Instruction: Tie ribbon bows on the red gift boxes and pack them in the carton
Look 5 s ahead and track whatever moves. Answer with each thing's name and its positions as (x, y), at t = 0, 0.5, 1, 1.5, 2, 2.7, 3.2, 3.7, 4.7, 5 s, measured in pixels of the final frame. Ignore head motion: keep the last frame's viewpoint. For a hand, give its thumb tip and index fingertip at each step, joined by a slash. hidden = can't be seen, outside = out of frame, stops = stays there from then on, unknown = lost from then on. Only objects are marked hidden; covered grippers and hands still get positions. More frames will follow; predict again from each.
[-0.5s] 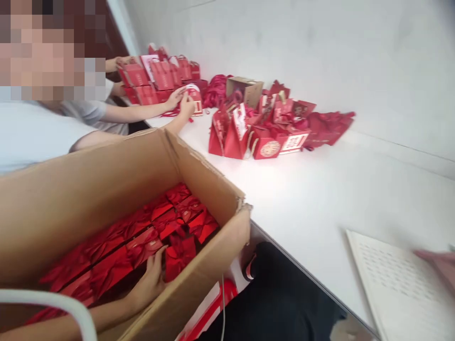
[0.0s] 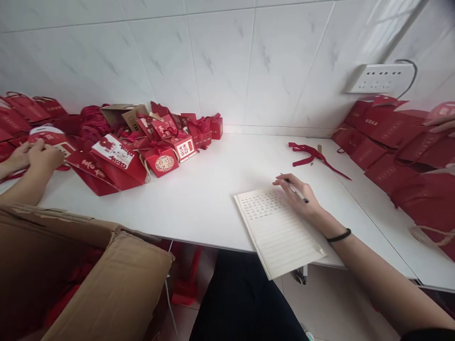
clear pen with black grip: (296, 190) (323, 197) (302, 186) (293, 187) (294, 187) (302, 176) (307, 194) (298, 197) stops
red gift box with round gold emblem, ribbon and rope handles: (161, 160) (161, 160) (161, 160) (161, 160) (161, 160) (161, 160) (161, 160) (161, 160) (172, 170) (196, 180)
right hand: (280, 180)/(277, 181) (280, 195)/(286, 202) (281, 198)/(289, 206) (282, 201)/(291, 208) (283, 202)/(293, 208) (294, 189)/(307, 199) (297, 186)/(291, 182) (302, 184)/(297, 179) (297, 187)/(291, 186) (301, 186)/(295, 184)

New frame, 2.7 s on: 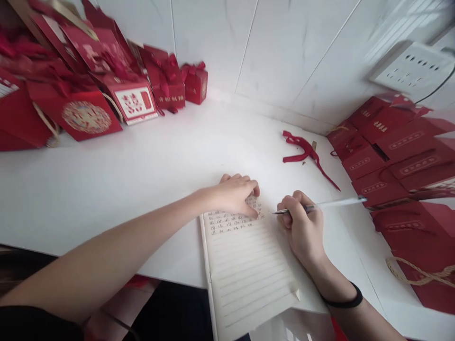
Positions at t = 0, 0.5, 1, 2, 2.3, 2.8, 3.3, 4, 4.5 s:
red gift box with round gold emblem, ribbon and rope handles: (80, 111) (80, 111) (80, 111) (100, 135) (140, 161) (158, 175) (159, 174) (159, 181) (163, 184)
left hand: (262, 219)/(256, 200) (251, 183)/(251, 183) (159, 115)/(171, 106) (70, 146)/(52, 90) (119, 181)/(95, 118) (106, 157)/(103, 171) (117, 171)/(111, 186) (106, 177)/(114, 185) (101, 198)/(101, 205)
right hand: (282, 200)/(295, 217) (284, 193)/(277, 186) (290, 192)/(284, 181) (283, 193)/(275, 189) (290, 196)/(281, 189) (210, 154)/(208, 160) (161, 123)/(173, 148) (159, 142)/(178, 158) (181, 145)/(192, 161)

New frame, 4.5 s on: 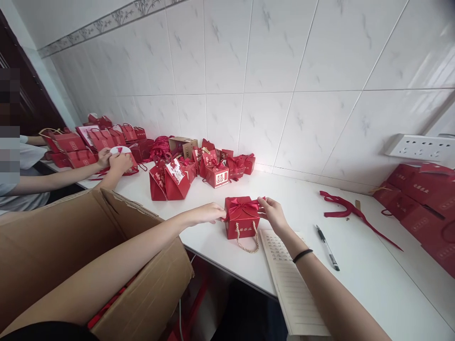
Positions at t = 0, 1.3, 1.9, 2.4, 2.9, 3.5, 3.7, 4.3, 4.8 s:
red gift box with round gold emblem, ribbon and rope handles: (242, 218) (244, 217) (240, 219) (245, 237) (247, 238) (246, 239) (247, 240) (251, 238) (250, 237)
left hand: (227, 217)/(223, 222) (230, 204)/(225, 205) (234, 204)/(226, 208) (238, 214)/(230, 220) (239, 228)/(223, 227) (238, 227)/(224, 232) (237, 227)/(227, 236) (236, 240)/(227, 240) (231, 247)/(223, 244)
right hand: (255, 196)/(259, 205) (280, 199)/(282, 195) (253, 211)/(261, 220) (260, 209)/(269, 218) (267, 231)/(280, 234) (267, 232)/(278, 240) (269, 226)/(271, 237) (268, 216)/(260, 220) (247, 213)/(248, 221)

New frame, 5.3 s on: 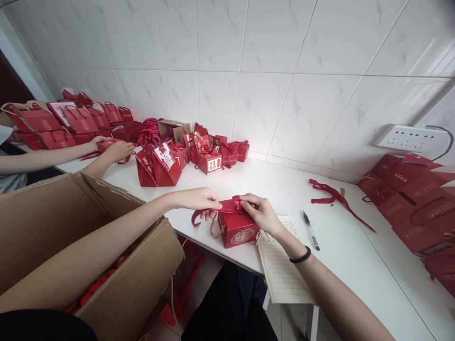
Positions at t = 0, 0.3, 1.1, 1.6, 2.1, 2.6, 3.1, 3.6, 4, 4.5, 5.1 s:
left hand: (225, 210)/(213, 215) (217, 212)/(219, 211) (219, 209)/(219, 209) (228, 200)/(231, 205) (232, 202)/(237, 203) (242, 196)/(247, 201) (234, 200)/(233, 201) (240, 203)/(239, 209) (244, 206)/(240, 211) (243, 202)/(242, 207) (238, 201)/(239, 206)
right hand: (240, 201)/(233, 202) (240, 200)/(235, 203) (240, 202)/(235, 204) (242, 203)/(234, 203) (242, 203)/(242, 197) (242, 203)/(237, 207) (242, 202)/(242, 201) (243, 200)/(245, 203) (244, 199)/(244, 201) (244, 199)/(243, 202) (242, 208)/(240, 210)

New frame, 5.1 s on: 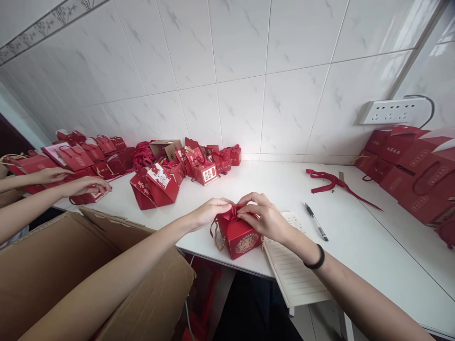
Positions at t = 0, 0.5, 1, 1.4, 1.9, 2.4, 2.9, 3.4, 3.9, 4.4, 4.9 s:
left hand: (235, 208)/(237, 212) (237, 207)/(239, 212) (232, 201)/(225, 212) (232, 203)/(228, 213) (228, 209)/(233, 210) (227, 216)/(222, 221) (228, 215)/(223, 220) (229, 216)/(223, 220) stops
right hand: (240, 214)/(238, 216) (240, 212)/(238, 216) (248, 207)/(245, 213) (252, 209)/(248, 216) (248, 212)/(249, 215) (247, 213)/(245, 217) (246, 216)/(250, 217) (243, 216)/(248, 221) (246, 212)/(253, 215) (248, 212)/(258, 217) (246, 220)/(253, 227)

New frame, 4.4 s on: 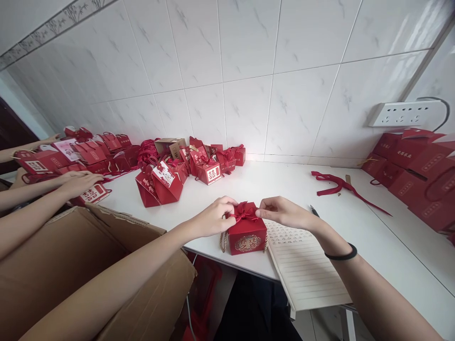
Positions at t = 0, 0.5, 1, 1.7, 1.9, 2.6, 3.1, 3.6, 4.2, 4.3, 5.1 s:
left hand: (234, 217)/(228, 223) (234, 217)/(229, 223) (234, 217)/(230, 222) (237, 211)/(231, 221) (237, 212)/(230, 222) (237, 217)/(225, 223) (237, 219)/(226, 226) (237, 222)/(224, 228) (244, 227)/(245, 227) (244, 227)/(247, 226) (236, 221)/(254, 225)
right hand: (255, 213)/(264, 218) (252, 220)/(258, 228) (250, 213)/(260, 218) (248, 219)/(267, 224) (247, 223)/(266, 225) (263, 225)/(271, 225) (269, 226)/(276, 225) (273, 227)/(278, 227) (265, 207)/(269, 212) (262, 200)/(265, 208) (254, 193)/(255, 206)

